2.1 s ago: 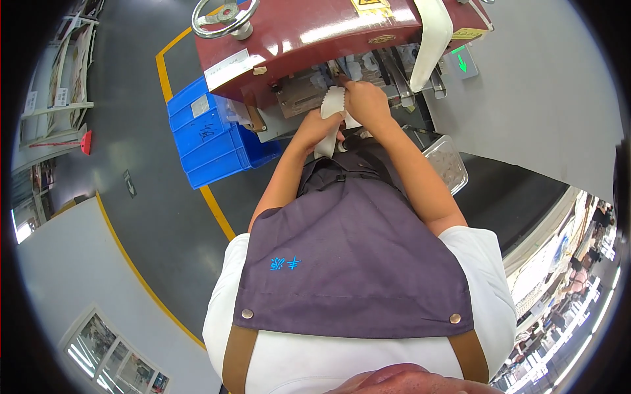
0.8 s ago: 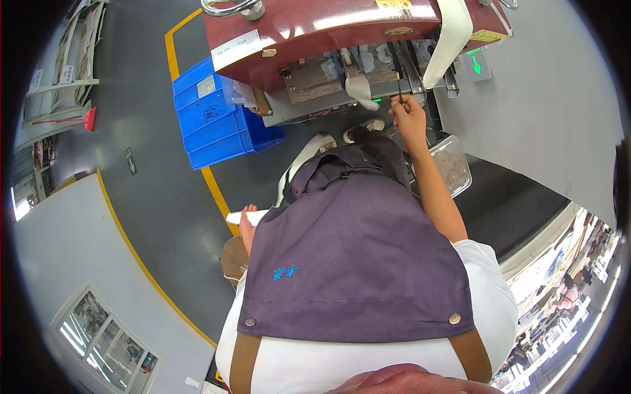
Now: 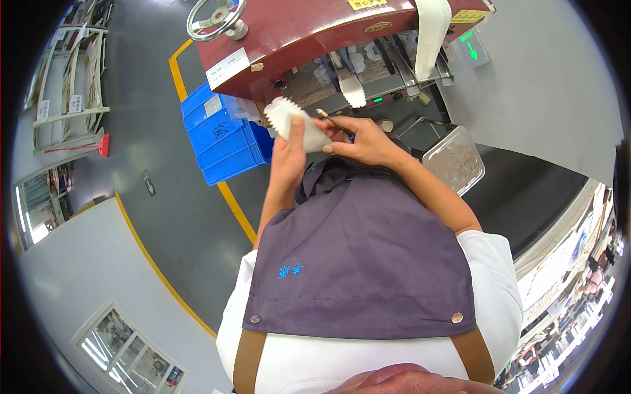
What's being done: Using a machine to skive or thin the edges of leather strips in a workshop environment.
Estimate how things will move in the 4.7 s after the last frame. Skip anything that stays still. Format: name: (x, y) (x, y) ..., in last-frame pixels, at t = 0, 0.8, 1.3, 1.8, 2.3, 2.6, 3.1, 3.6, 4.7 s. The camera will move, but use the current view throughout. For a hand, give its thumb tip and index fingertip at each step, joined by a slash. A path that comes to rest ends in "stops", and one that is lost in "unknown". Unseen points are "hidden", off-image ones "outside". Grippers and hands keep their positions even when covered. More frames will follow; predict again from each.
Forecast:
small black-handled brush: (333, 122) (374, 88) (360, 74) (364, 82) (364, 78) (368, 79) (449, 37) (456, 26) hidden
white serrated leather strip: (298, 126) (365, 114) (356, 102) (356, 110) (356, 102) (355, 105) (357, 99) (363, 110) hidden
left hand: (295, 116)/(320, 124) (346, 90)/(348, 101) (348, 95)/(346, 106) (348, 93)/(341, 102) (346, 85)/(343, 97) (346, 82)/(343, 99) (354, 89)/(349, 99) (406, 38)/(405, 27) (406, 9)/outside
right hand: (328, 147)/(322, 132) (366, 100)/(369, 112) (352, 83)/(363, 91) (354, 88)/(364, 98) (355, 84)/(367, 95) (360, 87)/(369, 93) (443, 35)/(461, 29) (428, 29)/(443, 28) unknown

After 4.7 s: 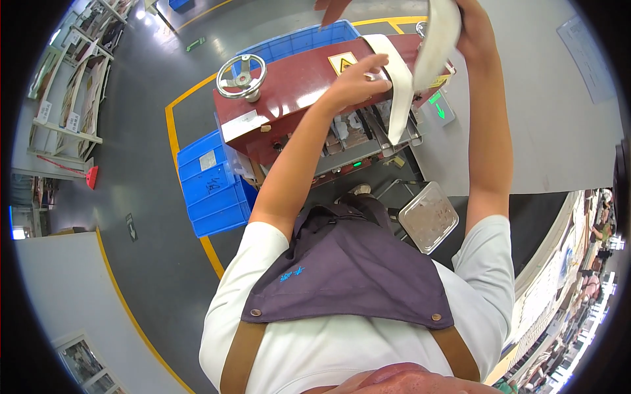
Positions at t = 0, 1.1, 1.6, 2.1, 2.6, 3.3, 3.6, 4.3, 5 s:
small black-handled brush: hidden (389, 109) (390, 126) (357, 146) (357, 146) (357, 146) (358, 142) (350, 142) (347, 133)
white serrated leather strip: hidden (354, 123) (352, 143) (342, 175) (399, 166) (350, 173) (350, 172) (341, 165) (341, 167)
white serrated leather strip: (439, 39) (338, 100) (348, 123) (326, 143) (314, 180) (314, 154) (317, 150) stops
left hand: (382, 82)/(388, 67) (361, 148)/(366, 128) (347, 165)/(349, 143) (322, 156)/(346, 154) (296, 174)/(298, 160) (327, 157)/(331, 164) (330, 156)/(333, 162) (333, 161)/(331, 166) (330, 154)/(331, 160)
right hand: outside (364, 127)/(368, 115) (365, 132)/(364, 117) (343, 177)/(338, 171) (402, 167)/(392, 170) (344, 162)/(341, 168) (346, 158)/(342, 162) (340, 151)/(347, 161) (336, 143)/(346, 154)

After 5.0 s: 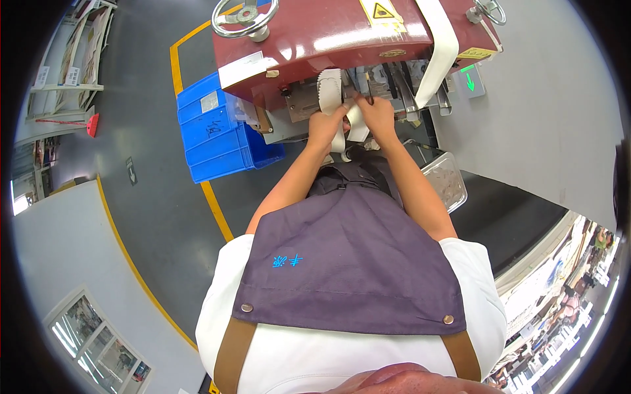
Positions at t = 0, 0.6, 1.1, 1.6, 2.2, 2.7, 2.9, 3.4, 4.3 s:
small black-handled brush: (369, 87) (371, 91) (371, 93) (351, 85) (355, 84) (354, 98) (368, 108) (382, 115) (370, 111)
white serrated leather strip: hidden hidden hidden hidden hidden hidden (357, 128) (371, 152) (360, 127)
white serrated leather strip: (330, 97) (330, 95) (331, 96) (324, 101) (327, 104) (342, 117) (336, 120) (354, 129) (330, 105)
left hand: (347, 107)/(347, 114) (347, 106)/(347, 112) (346, 107)/(346, 111) (338, 106)/(342, 109) (338, 111)/(345, 113) (349, 136)/(358, 131) (341, 122)/(356, 126) (354, 140)/(363, 131) (348, 109)/(348, 115)
right hand: (355, 96)/(364, 109) (358, 102)/(364, 114) (363, 104)/(368, 108) (360, 99)/(356, 93) (363, 100)/(360, 92) (345, 117)/(346, 109) (354, 126)/(352, 127) (371, 132)/(375, 138) (361, 125)/(363, 133)

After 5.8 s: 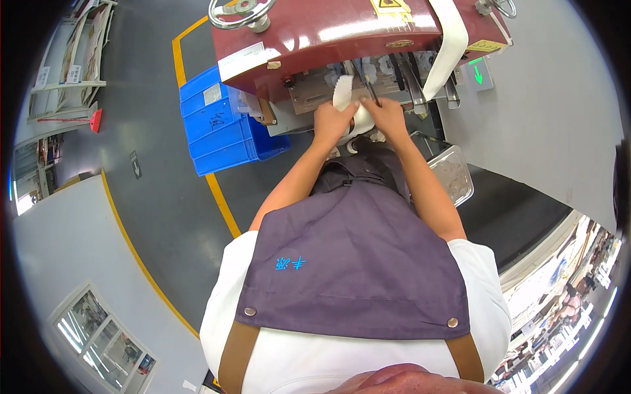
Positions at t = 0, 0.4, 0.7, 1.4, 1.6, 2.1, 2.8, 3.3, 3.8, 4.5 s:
small black-handled brush: (372, 92) (368, 83) (358, 75) (357, 70) (357, 71) (368, 108) (385, 117) (386, 116) (389, 104) (383, 95)
white serrated leather strip: (362, 119) (361, 107) (357, 107) (356, 109) (360, 113) (360, 104) (360, 92) (360, 92) hidden hidden
white serrated leather strip: (342, 95) (335, 93) (335, 93) (340, 88) (340, 91) (351, 109) (367, 131) (370, 131) (375, 129) (370, 120)
left hand: (356, 103)/(351, 110) (347, 99)/(350, 103) (348, 98)/(351, 103) (353, 97)/(351, 97) (348, 97)/(347, 98) (351, 105)/(360, 114) (358, 118)/(361, 126) (360, 118)/(359, 128) (358, 106)/(359, 117) (353, 98)/(357, 107)
right hand: (362, 97)/(369, 108) (376, 95)/(374, 83) (366, 91)/(367, 91) (361, 88)/(359, 83) (363, 88)/(361, 80) (359, 122)/(364, 116) (373, 129)/(376, 140) (375, 128)/(380, 140) (378, 116)/(376, 128) (374, 108)/(372, 118)

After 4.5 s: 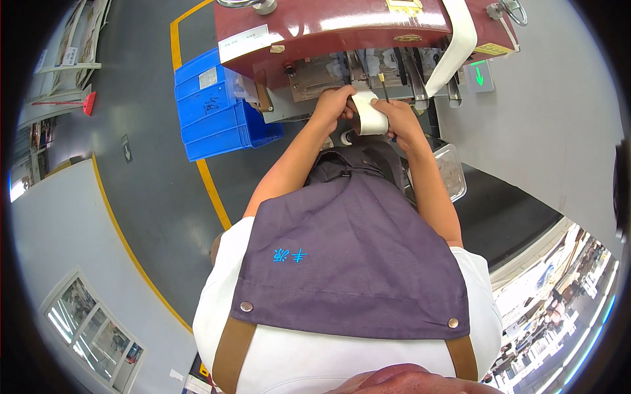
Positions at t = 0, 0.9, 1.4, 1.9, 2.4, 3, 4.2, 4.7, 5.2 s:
small black-handled brush: (385, 89) (375, 85) (374, 86) (372, 79) (359, 65) (356, 67) (430, 80) (473, 51) (481, 47)
white serrated leather strip: (370, 113) (362, 115) (363, 112) (362, 102) (358, 96) (355, 98) (363, 101) (368, 109) (368, 109)
left hand: (353, 89)/(356, 99) (357, 95)/(353, 103) (357, 92)/(350, 101) (354, 86)/(348, 98) (348, 77)/(350, 94) (350, 77)/(353, 96) (347, 83)/(349, 96) (356, 83)/(351, 87) (438, 52)/(435, 52)
right hand: (375, 101)/(372, 112) (365, 91)/(370, 101) (365, 91)/(370, 102) (378, 90)/(377, 77) (372, 87)/(366, 74) (362, 82)/(360, 74) (426, 77)/(429, 74) (451, 49)/(465, 51) (456, 49)/(459, 51)

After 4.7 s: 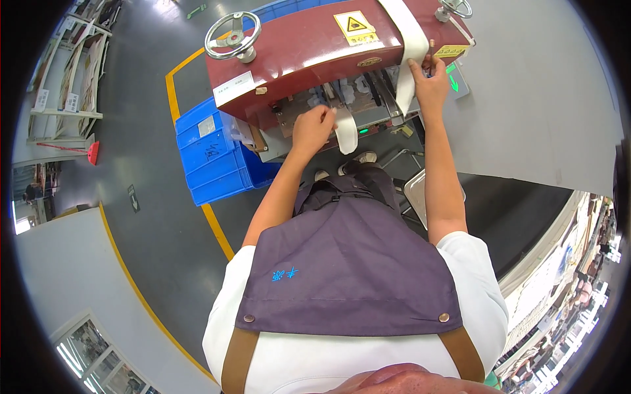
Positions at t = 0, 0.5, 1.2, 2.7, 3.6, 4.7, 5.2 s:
small black-handled brush: (431, 57) (435, 51) (468, 49) (357, 121) (358, 103) stops
stack of white leather strips: (414, 47) (410, 50) (404, 38) (312, 127) (316, 116) (319, 112) (314, 116)
white serrated leather strip: hidden hidden hidden (334, 139) (350, 136) (344, 134) (342, 127)
left hand: (334, 113)/(332, 118) (397, 67)/(397, 68) (351, 15)/(389, 22) (326, 142)/(339, 142) (333, 121)/(336, 126) stops
right hand: (411, 61)/(425, 60) (413, 60)/(418, 61) (431, 70)/(433, 64) (339, 141)/(339, 144) (347, 116)/(348, 127) (340, 108)/(351, 119) (354, 113)/(356, 106)

